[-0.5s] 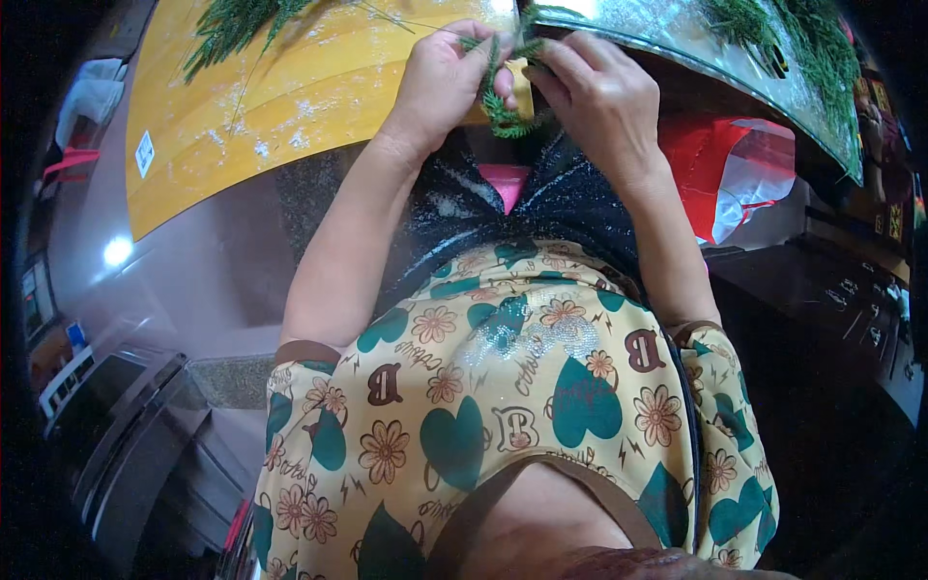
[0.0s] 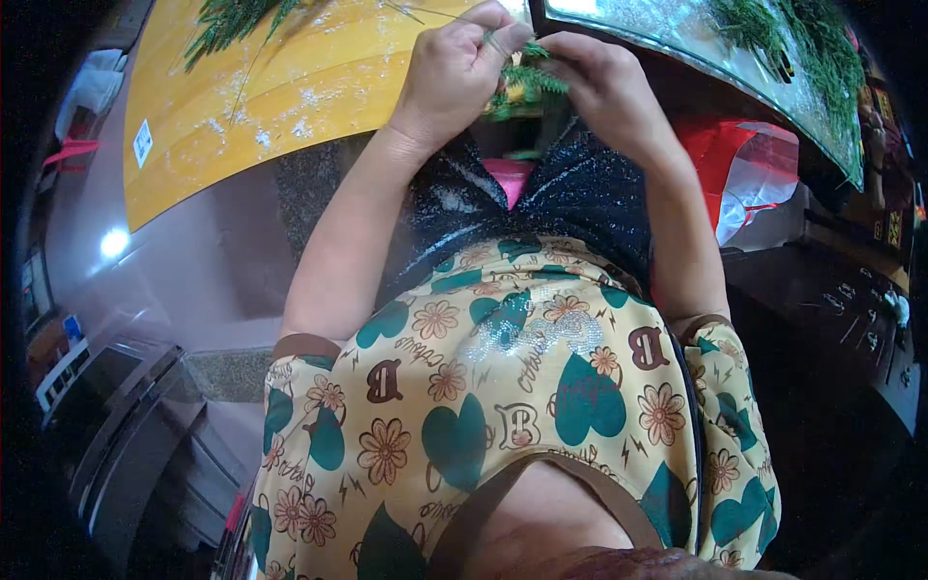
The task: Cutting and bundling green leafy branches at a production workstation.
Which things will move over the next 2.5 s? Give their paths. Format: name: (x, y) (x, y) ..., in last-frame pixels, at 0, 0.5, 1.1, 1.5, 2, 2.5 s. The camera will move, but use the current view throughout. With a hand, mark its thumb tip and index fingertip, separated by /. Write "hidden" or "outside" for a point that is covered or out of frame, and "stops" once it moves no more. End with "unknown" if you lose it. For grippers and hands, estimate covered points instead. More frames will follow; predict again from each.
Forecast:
bundle of green fir sprigs with wire: (522, 84) (525, 96) (541, 100) (525, 71) (521, 86) (522, 92)
left hand: (521, 34)/(522, 43) (538, 32)/(528, 60) (574, 56)/(568, 72) (524, 27)/(522, 45) (519, 33)/(531, 57) (527, 38)/(526, 52)
right hand: (547, 62)/(540, 38) (553, 78)/(543, 54) (576, 41)/(560, 58) (566, 34)/(578, 15) (550, 45)/(552, 9) (556, 66)/(538, 67)

